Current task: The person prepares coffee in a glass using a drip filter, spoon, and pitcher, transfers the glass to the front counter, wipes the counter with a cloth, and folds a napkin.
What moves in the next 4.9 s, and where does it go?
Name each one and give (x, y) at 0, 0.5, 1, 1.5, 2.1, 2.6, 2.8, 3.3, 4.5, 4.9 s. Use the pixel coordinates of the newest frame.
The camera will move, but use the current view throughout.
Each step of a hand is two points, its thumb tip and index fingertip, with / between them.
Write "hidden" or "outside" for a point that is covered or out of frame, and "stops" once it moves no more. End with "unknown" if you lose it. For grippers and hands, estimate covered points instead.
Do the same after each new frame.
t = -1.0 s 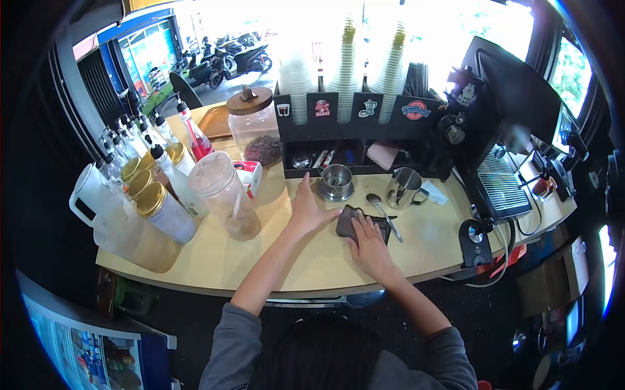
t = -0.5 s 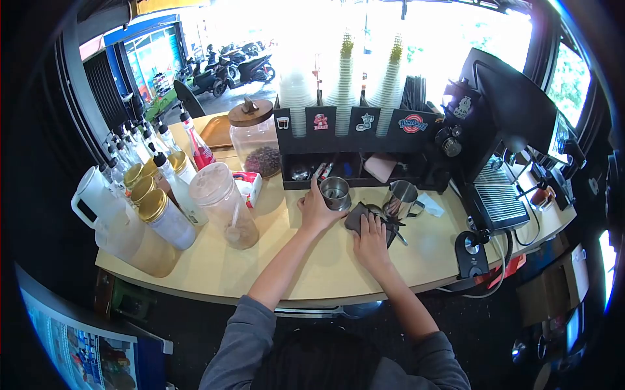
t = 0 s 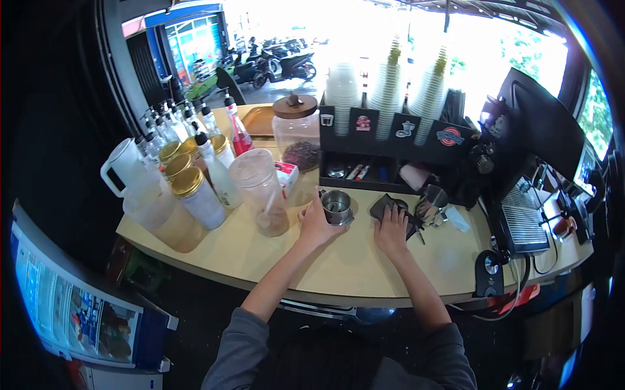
metal drip coffee filter: (336, 207) (320, 209) stops
dark gray cloth: (394, 215) (362, 207) (382, 208) (375, 229) (360, 217) (365, 221) stops
clear plastic jar with lid: (261, 193) (261, 193) (261, 193) (261, 193) (260, 192) (235, 191) (234, 192) (235, 192) stops
red and white tissue pack: (286, 178) (286, 178) (286, 178) (286, 178) (286, 178) (271, 180) (272, 179) (272, 179) (274, 186) (274, 186)
white paper napkin: hidden hidden hidden hidden hidden hidden (267, 176) (267, 178) (308, 238) (392, 308)
left hand: (348, 227)/(315, 184) (328, 229)/(293, 194) (322, 236)/(293, 205) (309, 247)/(289, 220) (279, 218)/(233, 199) (257, 214)/(213, 196) (257, 215)/(212, 198) (257, 218)/(212, 198) (297, 235)/(286, 204) (382, 289)/(385, 286)
right hand: (375, 219)/(388, 204) (345, 215)/(349, 198) (368, 219)/(373, 201) (364, 247)/(361, 228) (347, 218)/(351, 214) (279, 197)/(269, 177) (276, 189)/(268, 180) (272, 179)/(275, 177) (318, 226)/(323, 222) (414, 313)/(428, 289)

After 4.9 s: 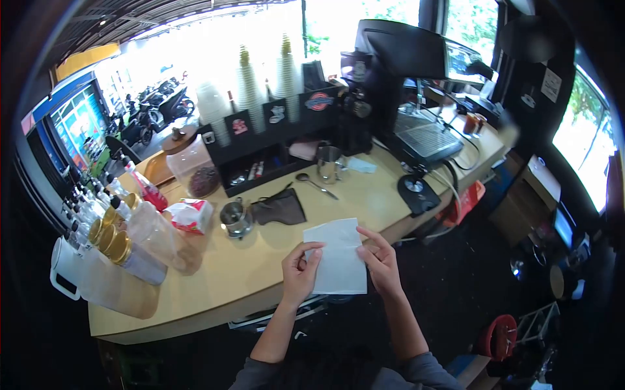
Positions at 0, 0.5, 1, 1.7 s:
white paper napkin: (335, 257) (462, 298) (514, 287) (539, 270)
left hand: (315, 246)/(317, 242) (457, 286)/(459, 272) (515, 275)/(517, 273) (544, 263)/(545, 262)
right hand: (357, 251)/(357, 226) (477, 295)/(478, 286) (524, 290)/(525, 284) (540, 270)/(543, 269)

